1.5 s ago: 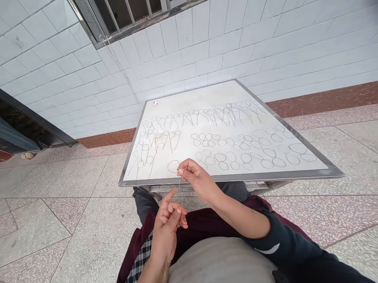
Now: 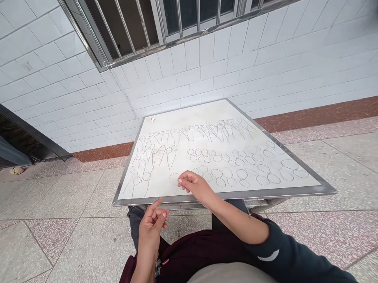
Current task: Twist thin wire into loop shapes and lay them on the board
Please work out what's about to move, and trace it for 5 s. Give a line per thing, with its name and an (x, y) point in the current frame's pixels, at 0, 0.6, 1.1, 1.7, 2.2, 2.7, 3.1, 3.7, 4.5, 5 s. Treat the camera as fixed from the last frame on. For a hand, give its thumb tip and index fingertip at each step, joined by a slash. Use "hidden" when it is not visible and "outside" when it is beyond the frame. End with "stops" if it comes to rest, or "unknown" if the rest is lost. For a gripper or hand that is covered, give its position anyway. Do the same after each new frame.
thin wire loop: (175, 181) (179, 152) (185, 149) (181, 152) stops
thin wire loop: (191, 154) (191, 154) (191, 154) (191, 154) (191, 154) (191, 154) (191, 154) (188, 156) (184, 158) (140, 202)
left hand: (166, 211)/(162, 200) (167, 227)/(165, 218) (170, 226)/(169, 219) (173, 228)/(172, 220) (174, 229)/(174, 222) (174, 232)/(173, 222) (173, 233)/(173, 225) (176, 235)/(175, 224) (166, 225)/(166, 215) (161, 196)/(153, 182)
right hand: (178, 180)/(179, 181) (182, 146)/(183, 146) (190, 142)/(189, 143) (190, 150)/(192, 148) (189, 152)/(191, 149) (193, 156)/(195, 153) (198, 158)/(199, 155) unknown

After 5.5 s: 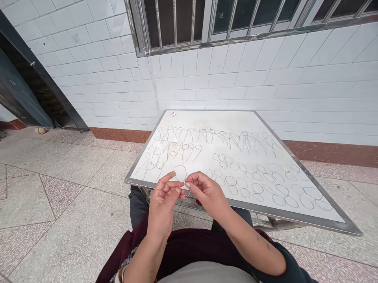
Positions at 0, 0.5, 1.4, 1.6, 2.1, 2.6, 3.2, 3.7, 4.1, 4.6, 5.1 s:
thin wire loop: (181, 175) (179, 178) (182, 182) (181, 184) (186, 189) (186, 193) (187, 201) (187, 202) (180, 180) (177, 181) (177, 182)
left hand: (179, 187)/(174, 174) (179, 185)/(173, 174) (182, 188)/(174, 176) (183, 188)/(174, 175) (185, 195)/(180, 180) (189, 203)/(184, 182) (188, 211)/(188, 186) (185, 208)/(192, 186) (170, 183)/(163, 170) (181, 189)/(174, 178) (181, 187)/(173, 177)
right hand: (187, 184)/(186, 185) (183, 188)/(184, 190) (186, 184)/(183, 183) (188, 184)/(182, 180) (202, 185)/(192, 180) (202, 191)/(189, 190) (200, 200)/(189, 207) (196, 204)/(189, 207) (195, 192)/(192, 191) (192, 195)/(188, 191) (191, 195)/(187, 192)

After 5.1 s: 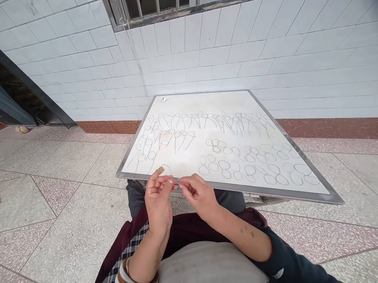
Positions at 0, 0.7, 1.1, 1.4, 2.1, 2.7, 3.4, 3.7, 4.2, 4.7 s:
thin wire loop: (167, 174) (167, 178) (163, 176) (154, 174) (156, 173) (154, 177) (175, 186) (174, 184) (174, 181) (179, 179)
left hand: (171, 179)/(162, 169) (170, 181)/(164, 167) (167, 181)/(159, 165) (158, 178)/(150, 164) (159, 178)/(148, 165) (158, 179)/(149, 167) (176, 190)/(166, 170) (179, 190)/(166, 169) (180, 186)/(165, 166) (180, 186)/(170, 169)
right hand: (183, 185)/(178, 182) (183, 189)/(177, 189) (182, 189)/(174, 187) (184, 190)/(177, 189) (188, 194)/(179, 189) (188, 201)/(180, 199) (180, 180)/(176, 182) (177, 185)/(174, 185) (174, 181)/(176, 185) (177, 179)/(178, 179)

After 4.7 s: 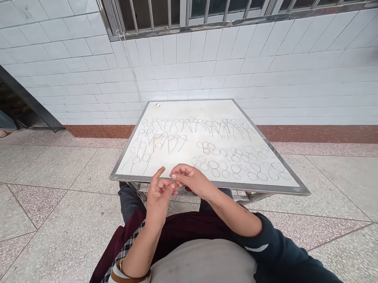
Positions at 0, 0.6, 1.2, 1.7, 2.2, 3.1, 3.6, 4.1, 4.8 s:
thin wire loop: (174, 177) (178, 169) (181, 168) (187, 155) (182, 157) (183, 160) (188, 143) (189, 136) (190, 141)
left hand: (175, 183)/(165, 168) (177, 186)/(170, 172) (178, 189)/(172, 177) (171, 185)/(164, 169) (173, 185)/(172, 167) (170, 187)/(170, 174) (175, 193)/(178, 183) (173, 193)/(176, 185) (171, 194)/(174, 186)
right hand: (172, 176)/(173, 177) (179, 160)/(182, 162) (184, 156)/(186, 159) (190, 151)/(193, 154) (185, 152)/(187, 155) (185, 154)/(184, 160) (191, 142)/(190, 144) (189, 133)/(189, 132) (205, 142)/(204, 144)

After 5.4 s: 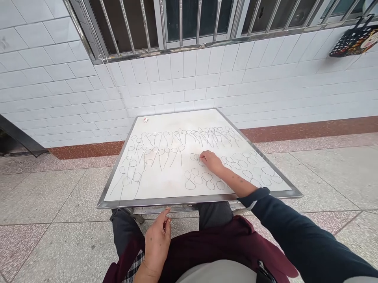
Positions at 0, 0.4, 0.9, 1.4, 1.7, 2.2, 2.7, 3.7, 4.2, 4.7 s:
thin wire loop: (196, 157) (194, 154) (150, 197) (136, 210) (133, 210) (131, 211) (133, 210) (153, 185) (145, 198) (144, 201)
left hand: (168, 221)/(171, 210) (168, 223)/(170, 211) (154, 213)/(147, 203) (140, 215)/(133, 207) (135, 217)/(127, 207) (136, 218)/(127, 207) (140, 220)/(131, 207) (149, 225)/(139, 208) (136, 214)/(125, 199) (149, 208)/(140, 194)
right hand: (202, 158)/(200, 160) (202, 156)/(199, 157) (162, 200)/(158, 201) (145, 209)/(143, 208) (142, 209)/(140, 209) (140, 211)/(136, 210) (141, 212)/(141, 215) (156, 188)/(157, 191) (150, 200)/(151, 204) (150, 204)/(151, 206)

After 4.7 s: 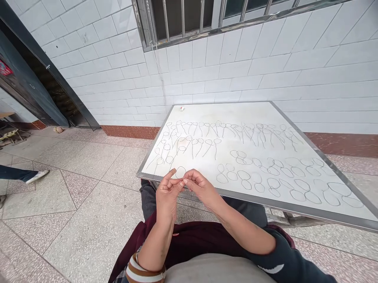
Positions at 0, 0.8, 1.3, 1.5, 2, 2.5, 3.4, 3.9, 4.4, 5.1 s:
thin wire loop: (181, 175) (183, 181) (183, 180) (182, 180) (178, 177) (175, 178) (168, 177) (166, 178) (166, 174) (176, 166)
left hand: (183, 182)/(175, 169) (185, 187)/(181, 173) (184, 185)/(177, 173) (183, 185)/(176, 173) (179, 182)/(170, 172) (176, 182)/(169, 173) (169, 181)/(163, 172) (167, 181)/(162, 173) (166, 175)/(160, 165) (176, 167)/(171, 157)
right hand: (184, 179)/(185, 181) (185, 179)/(187, 180) (185, 179)/(188, 181) (184, 179)/(188, 181) (181, 184)/(184, 184) (183, 188)/(176, 186) (180, 191)/(170, 188) (181, 193)/(172, 192) (187, 196)/(181, 193) (202, 193)/(194, 191)

